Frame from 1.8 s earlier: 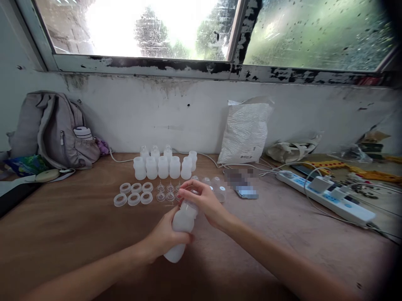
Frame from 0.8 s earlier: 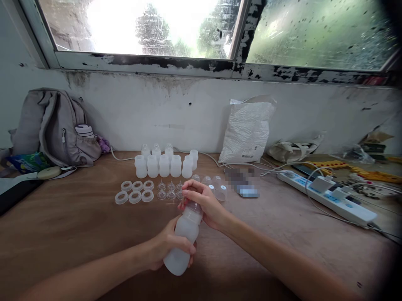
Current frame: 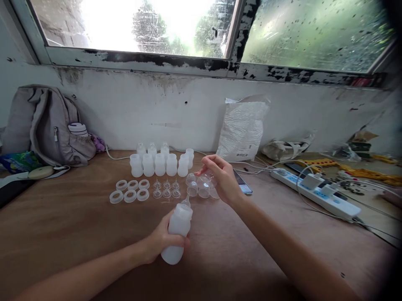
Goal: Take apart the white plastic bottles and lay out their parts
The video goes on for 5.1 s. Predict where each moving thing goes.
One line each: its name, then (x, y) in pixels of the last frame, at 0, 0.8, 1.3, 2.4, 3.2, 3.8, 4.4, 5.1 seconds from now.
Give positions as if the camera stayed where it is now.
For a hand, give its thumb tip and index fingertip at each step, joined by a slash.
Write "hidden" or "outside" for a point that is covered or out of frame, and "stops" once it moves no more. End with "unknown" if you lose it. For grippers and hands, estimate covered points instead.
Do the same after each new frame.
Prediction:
white plastic baby bottle: (176, 239) (168, 224) (169, 225) (172, 232) (171, 242) (164, 212) (155, 222) (156, 220)
clear dome bottle cap: (205, 181) (194, 202) (217, 210) (219, 205) stops
white screw ring: (183, 212) (170, 199) (172, 200) (177, 207) (184, 216) (172, 196) (174, 205) (175, 204)
clear silicone nipple: (187, 201) (171, 191) (173, 192) (180, 199) (187, 211) (176, 191) (179, 200) (180, 199)
left hand: (187, 243)/(190, 215) (182, 216)/(176, 207) (184, 219)/(176, 212) (184, 230)/(182, 218) (182, 255)/(179, 246) (173, 215)/(173, 203) (164, 229)/(174, 223) (167, 230)/(170, 220)
right hand: (206, 160)/(205, 163) (194, 204)/(190, 196) (220, 210)/(215, 204) (170, 216)/(182, 206) (175, 212)/(188, 217) (171, 198)/(177, 195) (180, 194)/(177, 194) (182, 199)/(179, 196)

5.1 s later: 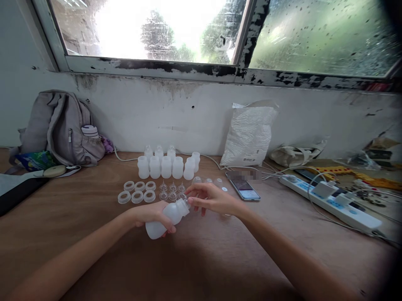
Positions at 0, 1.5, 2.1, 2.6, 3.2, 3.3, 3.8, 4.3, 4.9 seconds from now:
white plastic baby bottle: (163, 221) (167, 220) (175, 211) (186, 145) (186, 158) stops
white screw ring: (182, 207) (193, 197) (192, 214) (192, 214) (192, 214) (193, 214) (190, 214) (189, 216) (189, 224)
clear silicone nipple: (187, 201) (198, 191) (192, 211) (192, 211) (193, 211) (193, 211) (192, 213) (193, 217) (195, 224)
left hand: (174, 232)/(177, 222) (176, 228)/(181, 220) (189, 219)/(185, 198) (184, 210)/(184, 213) (189, 219)/(187, 211) (191, 221)/(188, 209) (194, 224)/(191, 209) (196, 229)/(190, 214) (198, 240)/(190, 221)
right hand: (190, 202)/(186, 198) (200, 194)/(198, 195) (184, 206)/(184, 205) (189, 138)/(191, 140) (184, 155)/(186, 155) (184, 155)/(186, 156) (188, 168)/(190, 173) (197, 218)/(196, 214) (199, 228)/(196, 225)

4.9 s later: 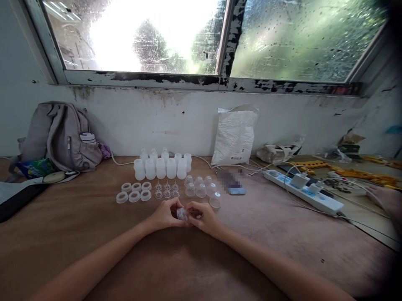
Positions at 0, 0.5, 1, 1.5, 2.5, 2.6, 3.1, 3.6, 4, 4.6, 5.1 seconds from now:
white screw ring: (181, 214) (181, 212) (181, 213) (181, 212) (181, 211) (181, 211) (181, 212) (186, 208) (190, 204) (181, 210) (174, 221)
clear silicone nipple: (186, 214) (185, 212) (185, 212) (185, 212) (182, 209) (182, 209) (181, 210) (182, 208) (175, 204) (158, 205) (159, 204)
left hand: (188, 226)/(181, 212) (187, 224)/(181, 211) (188, 224)/(181, 211) (188, 223)/(181, 211) (183, 215)/(181, 206) (183, 215)/(181, 207) (183, 217)/(184, 207) (187, 214)/(188, 202) (178, 208)/(179, 195) (160, 205)/(161, 198) (169, 229)/(174, 222)
right hand: (189, 217)/(186, 215) (188, 215)/(184, 212) (186, 214)/(190, 209) (184, 214)/(188, 211) (188, 214)/(186, 211) (188, 215)/(186, 211) (189, 215)/(186, 215) (184, 214)/(186, 200) (190, 206)/(191, 198) (184, 215)/(181, 205) (177, 229)/(175, 217)

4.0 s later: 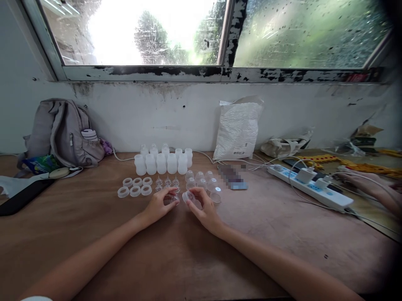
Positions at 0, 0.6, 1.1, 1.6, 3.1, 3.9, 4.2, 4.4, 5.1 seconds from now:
white screw ring: (188, 198) (178, 204) (171, 215) (125, 211) (118, 203) stops
clear silicone nipple: (174, 199) (157, 199) stops
white plastic baby bottle: (165, 152) (165, 152) (165, 152) (165, 152) (165, 153) (182, 182) (182, 202) (181, 208) (180, 208)
clear dome bottle cap: (165, 145) (165, 145) (165, 145) (165, 145) (164, 145) (177, 159) (174, 178) (172, 182) (173, 182)
left hand: (177, 203)/(178, 190) (159, 200)/(160, 193) (168, 223)/(173, 216) (125, 217)/(127, 213) (169, 146)/(164, 144) (178, 155)/(179, 155) (180, 164)/(183, 165) (179, 166)/(180, 166) (180, 170)/(179, 167)
right hand: (189, 201)/(190, 192) (182, 209)/(179, 200) (175, 223)/(174, 211) (177, 218)/(174, 212) (182, 215)/(177, 212) (188, 174)/(179, 172) (179, 196)/(170, 195) (184, 201)/(169, 206) (175, 209)/(169, 208)

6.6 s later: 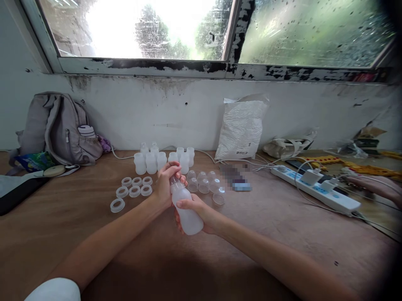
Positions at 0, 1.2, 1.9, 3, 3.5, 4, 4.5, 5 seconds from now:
white plastic baby bottle: (187, 212) (185, 211) (187, 207) (189, 204) (190, 199) (188, 197) (202, 182) (219, 164)
clear dome bottle cap: (176, 182) (177, 182) (177, 180) (177, 184) (177, 181) (177, 181) (169, 169) (202, 203)
left hand: (181, 167)/(178, 165) (184, 170)/(183, 166) (187, 172)/(181, 177) (180, 168)/(177, 179) (179, 171)/(176, 179) (179, 169)/(177, 178) (172, 158)/(170, 165) (206, 210)/(203, 192)
right hand: (176, 203)/(176, 207) (174, 206)/(174, 205) (175, 203)/(177, 201) (179, 206)/(179, 200) (179, 205)/(181, 195) (180, 204)/(184, 194) (191, 180)/(192, 177) (211, 159)/(213, 158)

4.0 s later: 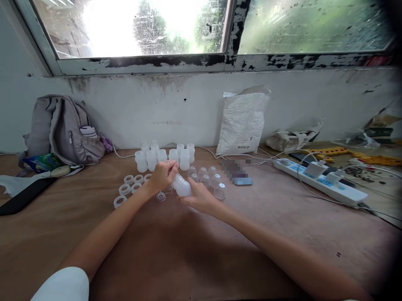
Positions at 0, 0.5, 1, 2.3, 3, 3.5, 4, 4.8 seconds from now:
white plastic baby bottle: (188, 192) (200, 178) (217, 159) (204, 169) (194, 193) (192, 202) (190, 202) (192, 193)
clear dome bottle cap: (175, 177) (167, 166) (202, 198) (208, 194) stops
left hand: (178, 166)/(176, 175) (170, 155)/(170, 162) (206, 205)/(203, 188) (200, 189)/(192, 174) (200, 203)/(198, 187) (196, 212)/(200, 210) (190, 211)/(198, 208) (195, 199)/(194, 187)
right hand: (180, 200)/(184, 190) (189, 176)/(191, 173) (209, 155)/(211, 154) (198, 164)/(198, 162) (186, 183)/(197, 179) (188, 179)/(198, 184) (190, 175)/(194, 182) (192, 181)/(201, 182)

